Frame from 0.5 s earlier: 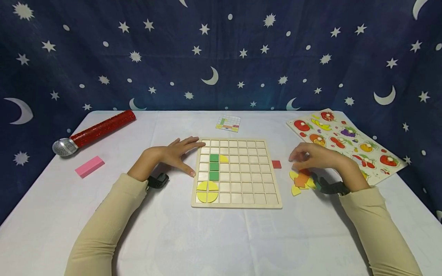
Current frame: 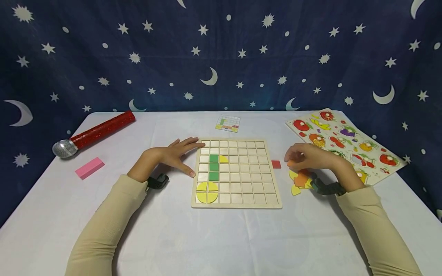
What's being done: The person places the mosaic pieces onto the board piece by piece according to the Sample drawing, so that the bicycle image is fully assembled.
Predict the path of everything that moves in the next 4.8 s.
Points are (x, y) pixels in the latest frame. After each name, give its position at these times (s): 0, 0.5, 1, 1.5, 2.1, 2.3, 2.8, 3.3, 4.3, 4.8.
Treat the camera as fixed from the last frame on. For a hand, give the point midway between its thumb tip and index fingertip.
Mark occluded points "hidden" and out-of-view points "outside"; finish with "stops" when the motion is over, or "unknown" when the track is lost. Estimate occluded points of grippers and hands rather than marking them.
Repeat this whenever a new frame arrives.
orange square tile: (291, 163) (291, 162) (284, 161) (268, 167) (247, 172) (242, 175) (231, 185) (229, 187) (225, 187) (225, 186)
right hand: (291, 165) (289, 164) (282, 164) (267, 170) (246, 175) (242, 178) (231, 190) (231, 191) (230, 190) (248, 187)

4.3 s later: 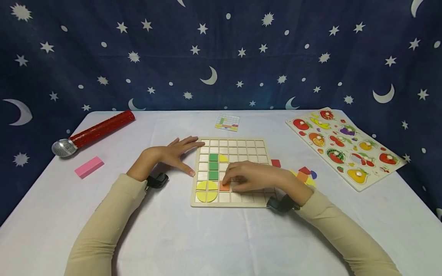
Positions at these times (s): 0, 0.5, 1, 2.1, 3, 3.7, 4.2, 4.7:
orange square tile: hidden hidden hidden (298, 180) (293, 173) (286, 174) (274, 179) (261, 179)
right hand: (229, 190) (248, 186) (274, 179) (296, 185) (293, 177) (285, 177) (273, 182) (259, 184)

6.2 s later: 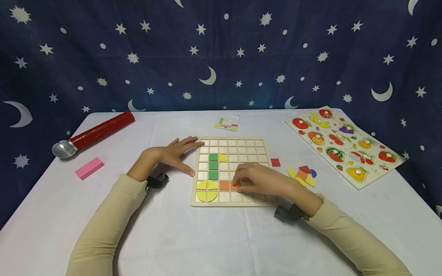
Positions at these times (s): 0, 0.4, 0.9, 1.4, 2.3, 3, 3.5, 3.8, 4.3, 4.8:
orange square tile: (302, 176) (302, 176) hidden hidden (301, 175) (296, 171) (293, 171) (292, 171) (289, 171) (279, 178)
yellow quarter-circle tile: (291, 172) (291, 172) (291, 172) (291, 172) (291, 172) (287, 167) (285, 164) stops
right hand: (236, 190) (237, 191) (253, 187) (279, 177) (302, 178) (297, 174) (296, 175) (295, 175) (291, 174) (280, 182)

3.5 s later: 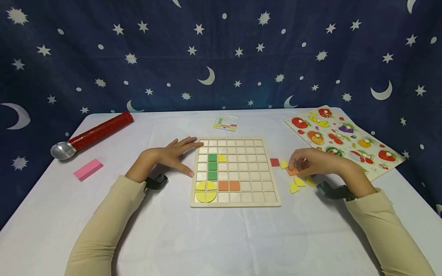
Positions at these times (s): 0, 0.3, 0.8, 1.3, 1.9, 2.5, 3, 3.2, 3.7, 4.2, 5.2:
orange square tile: (292, 171) (291, 171) (288, 171) (278, 179) (264, 185) (252, 186) (246, 186) stops
right hand: (296, 175) (294, 175) (291, 174) (279, 182) (265, 190) (253, 191) (247, 191) (247, 191) (255, 182) (272, 168) (303, 172)

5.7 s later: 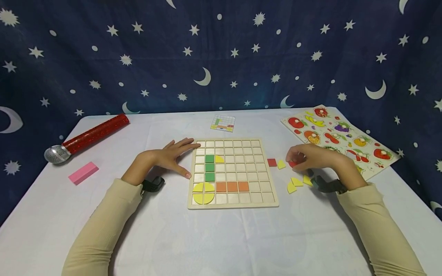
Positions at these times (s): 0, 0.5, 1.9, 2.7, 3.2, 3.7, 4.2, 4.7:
red quarter-circle tile: (294, 164) (293, 165) (282, 166) (259, 174) (252, 177) stops
right hand: (293, 168) (295, 168) (284, 169) (259, 178) (256, 182) (258, 181) (268, 171) (274, 167)

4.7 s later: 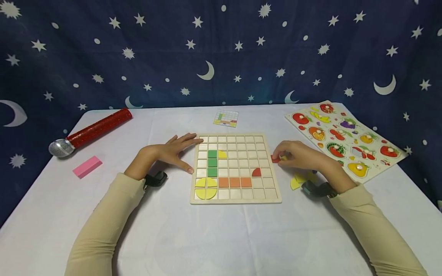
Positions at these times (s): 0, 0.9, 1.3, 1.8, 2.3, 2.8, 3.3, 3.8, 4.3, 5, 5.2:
red square tile: (275, 159) (278, 162) (271, 170) (266, 172) (266, 172) (267, 172) (267, 172) (267, 172) hidden hidden hidden
yellow quarter-circle tile: (283, 158) hidden hidden hidden hidden hidden (285, 162) (276, 164) (265, 177) (258, 183) (257, 183)
right hand: (278, 163) (279, 165) (273, 173) (268, 177) (270, 174) (282, 164) (286, 165) (278, 168) (265, 182) (260, 188) (260, 189)

